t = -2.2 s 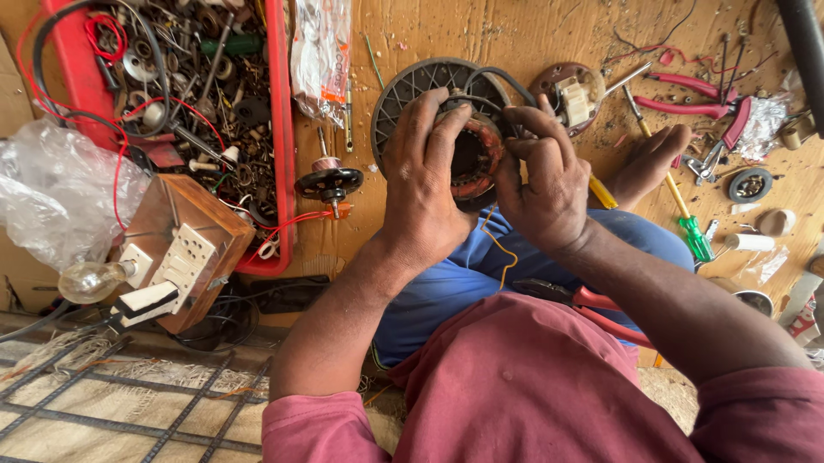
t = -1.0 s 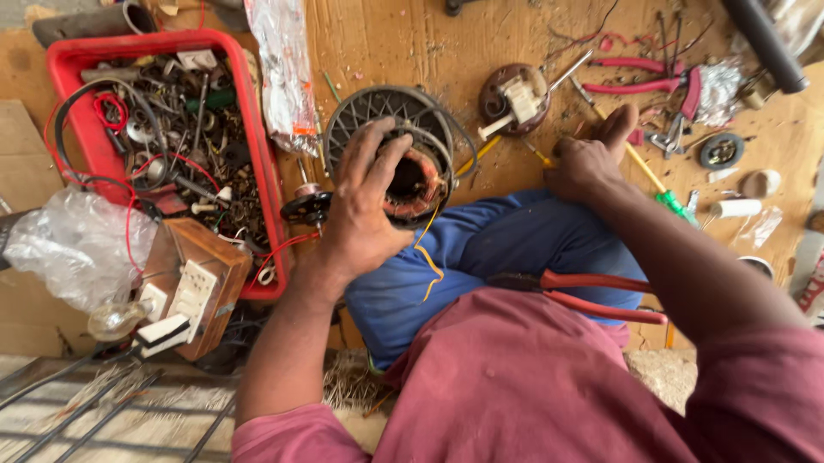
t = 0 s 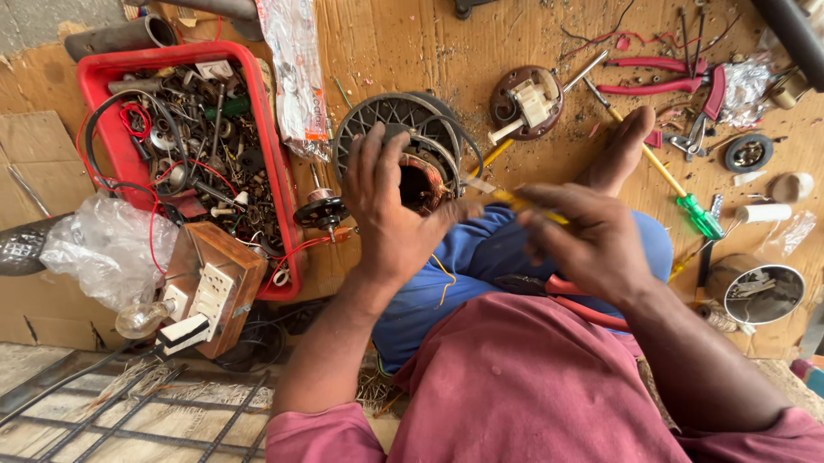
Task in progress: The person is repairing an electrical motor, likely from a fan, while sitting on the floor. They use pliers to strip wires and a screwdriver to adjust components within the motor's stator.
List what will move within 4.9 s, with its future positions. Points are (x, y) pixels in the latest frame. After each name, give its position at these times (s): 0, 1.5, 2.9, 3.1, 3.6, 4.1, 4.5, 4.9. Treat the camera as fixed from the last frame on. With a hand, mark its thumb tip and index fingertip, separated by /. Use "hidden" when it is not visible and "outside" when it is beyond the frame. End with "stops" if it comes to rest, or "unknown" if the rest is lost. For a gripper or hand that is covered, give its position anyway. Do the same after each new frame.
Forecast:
fan motor with copper-wound stator and lead wires: (415, 184) (410, 184) (400, 174) (404, 177) stops
small yellow-handled screwdriver: (510, 198) (476, 214) (454, 197) (448, 186) (485, 204) (472, 204) (462, 205) (458, 198)
left hand: (477, 203)/(405, 134) (437, 198)/(382, 134) (425, 186)/(372, 128) (431, 183)/(379, 126) (439, 190)/(381, 128) (437, 194)/(381, 128) (436, 190)/(380, 128) (436, 187)/(380, 126)
right hand: (527, 217)/(517, 191) (476, 237)/(464, 209) (456, 211)/(441, 191) (446, 205)/(440, 182) (484, 218)/(480, 191) (484, 215)/(468, 197) (469, 214)/(456, 192) (458, 214)/(451, 184)

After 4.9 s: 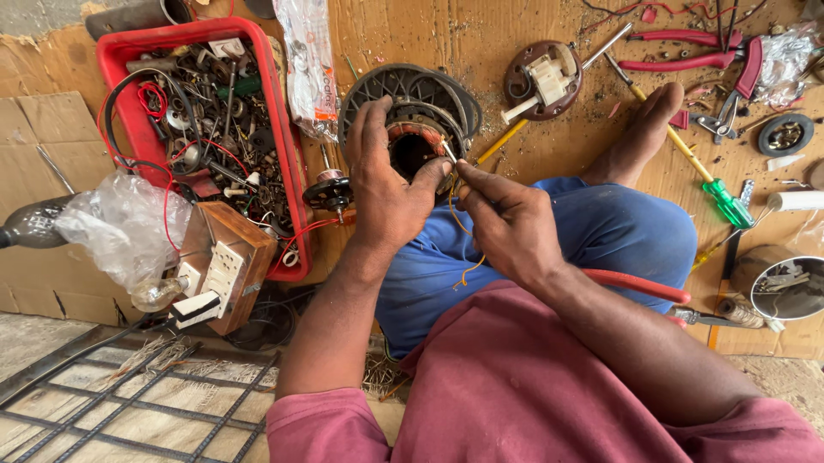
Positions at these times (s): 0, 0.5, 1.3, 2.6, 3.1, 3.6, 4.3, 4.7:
small yellow-handled screwdriver: (463, 174) (463, 180) (493, 178) (500, 171) (512, 181) (496, 189) (480, 185) (498, 169)
left hand: (443, 164)/(384, 99) (435, 167)/(377, 100) (421, 144)/(387, 100) (421, 139)/(399, 95) (423, 136)/(398, 94) (434, 165)/(397, 100) (430, 178)/(401, 104) (435, 179)/(417, 158)
right hand: (464, 191)/(458, 162) (473, 186)/(459, 168) (494, 196)/(487, 168) (474, 190)/(478, 177) (486, 204)/(496, 201) (503, 218)/(495, 179) (491, 200)/(481, 178) (489, 189)/(492, 158)

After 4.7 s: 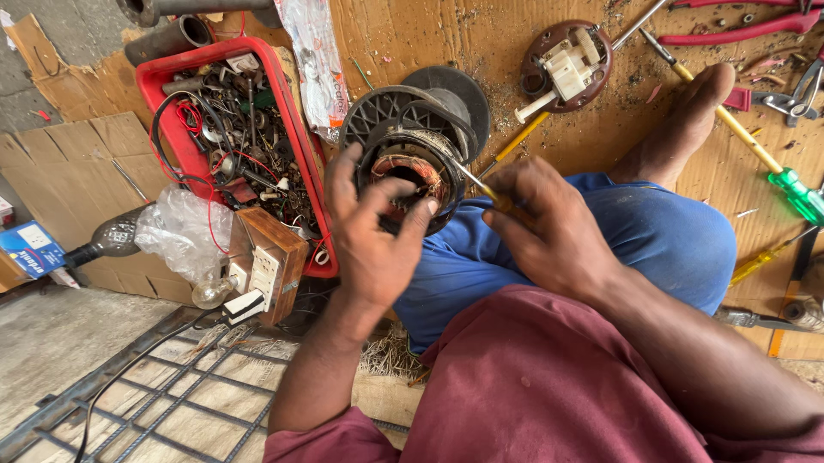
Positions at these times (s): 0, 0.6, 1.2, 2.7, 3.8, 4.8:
small yellow-handled screwdriver: (493, 195) (468, 201) (480, 174) stops
left hand: (431, 205)/(409, 188) (425, 209)/(417, 186) (434, 194)/(424, 188) (428, 190)/(424, 190) (430, 183)/(424, 176) (429, 186)/(423, 180)
right hand: (485, 217)/(486, 184) (453, 195)/(441, 177) (456, 185)/(452, 162) (452, 180)/(443, 164) (451, 180)/(447, 164) (454, 183)/(447, 172)

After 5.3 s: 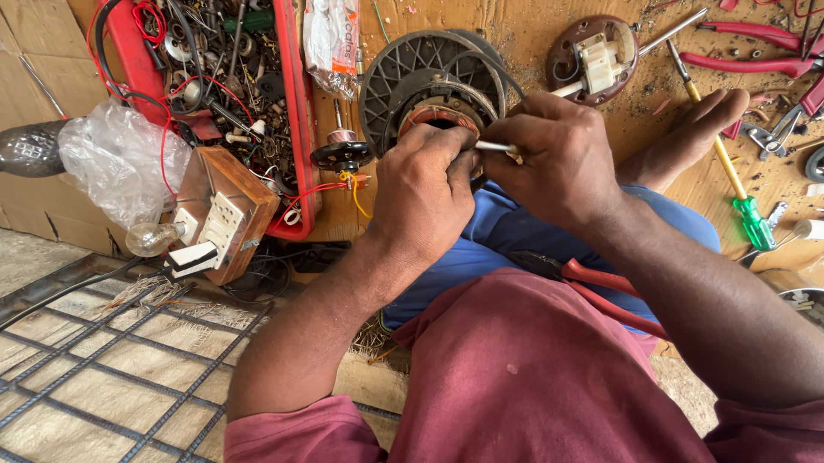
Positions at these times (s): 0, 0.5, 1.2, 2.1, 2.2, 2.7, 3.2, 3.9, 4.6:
small yellow-handled screwdriver: (514, 152) (534, 132) (532, 142) (538, 143) (540, 143) (532, 119) (526, 188) stops
left hand: (471, 153)/(469, 134) (468, 153)/(468, 137) (457, 136)/(462, 133) (448, 110)/(437, 113) (450, 111)/(438, 109) (438, 144)/(436, 131) (455, 177)/(471, 154) (448, 174)/(463, 146) (459, 157)/(466, 145)
right hand: (486, 157)/(488, 131) (498, 145)/(496, 129) (491, 143)/(489, 119) (493, 148)/(490, 122) (493, 147)/(490, 119) (503, 136)/(510, 85) (523, 206)/(526, 173) stops

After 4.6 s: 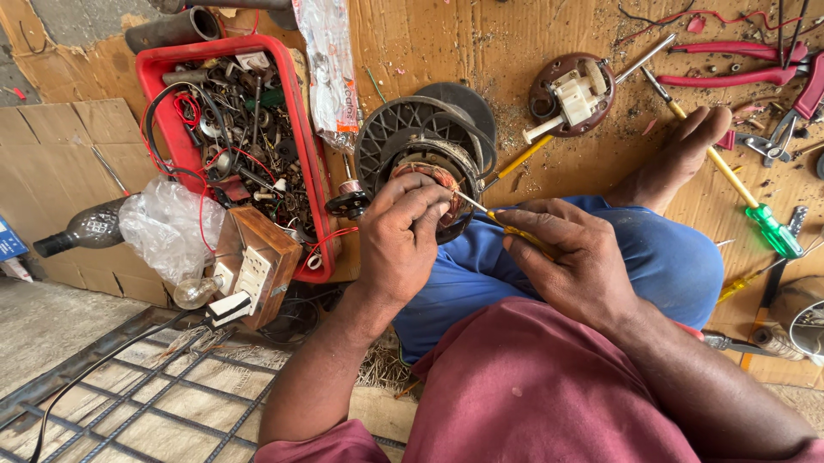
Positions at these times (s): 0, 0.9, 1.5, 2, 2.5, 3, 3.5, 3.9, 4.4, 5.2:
small yellow-handled screwdriver: (507, 228) (486, 218) (479, 219) (488, 218) (494, 200) (496, 191) (504, 212) (502, 205) (531, 203) (517, 211)
left hand: (441, 203)/(445, 192) (450, 204)/(452, 194) (448, 204)/(451, 193) (449, 210)/(450, 195) (475, 226)/(416, 135) (477, 229)/(415, 134) (476, 232)/(413, 134) (475, 234)/(413, 135) (465, 249)/(450, 144) (459, 225)/(453, 162)
right hand: (511, 244)/(501, 215) (494, 244)/(483, 209) (481, 238)/(476, 211) (498, 227)/(483, 225) (508, 220)/(491, 202) (513, 210)/(497, 190) (513, 230)/(495, 206) (512, 223)/(492, 196) (533, 222)/(526, 194) (536, 227)/(523, 201)

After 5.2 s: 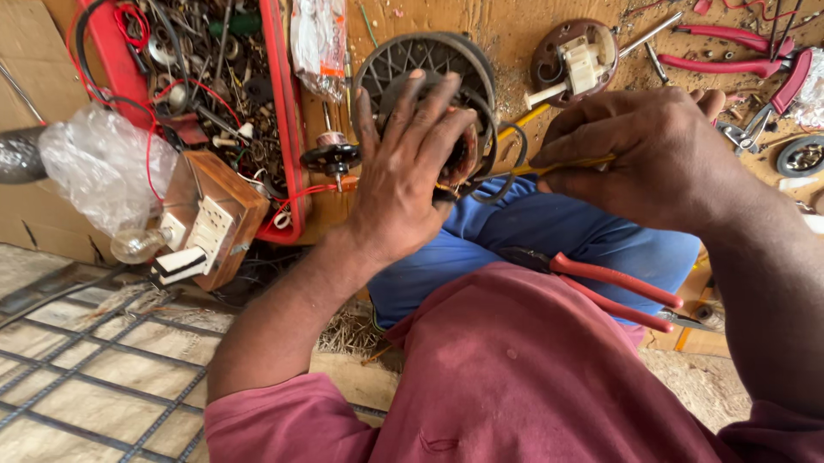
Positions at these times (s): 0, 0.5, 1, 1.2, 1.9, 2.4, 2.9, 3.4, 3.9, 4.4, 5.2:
fan motor with copper-wound stator and lead wires: (443, 141) (440, 140) (441, 138) (441, 137) (457, 132) (457, 122) stops
small yellow-handled screwdriver: (536, 168) (512, 168) (503, 170) (499, 170) (506, 183) (503, 175) (513, 167) (514, 166) (495, 182) (499, 171) (481, 180)
left hand: (458, 186)/(467, 112) (462, 205)/(450, 192) (460, 201)/(451, 191) (461, 196)/(450, 190) (452, 189)/(451, 178) (451, 180)/(446, 169) (457, 174)/(450, 169) (456, 176)/(449, 169) (457, 176)/(448, 169) (455, 178)/(440, 177) (457, 177)/(439, 173)
right hand: (553, 187)/(544, 158) (536, 179)/(521, 153) (531, 176)/(514, 159) (519, 175)/(496, 160) (517, 194)/(502, 167) (527, 188)/(506, 165) (527, 179)/(518, 157) (536, 182)/(524, 157) (507, 202)/(493, 179) (522, 194)/(516, 174) (502, 188)/(483, 184)

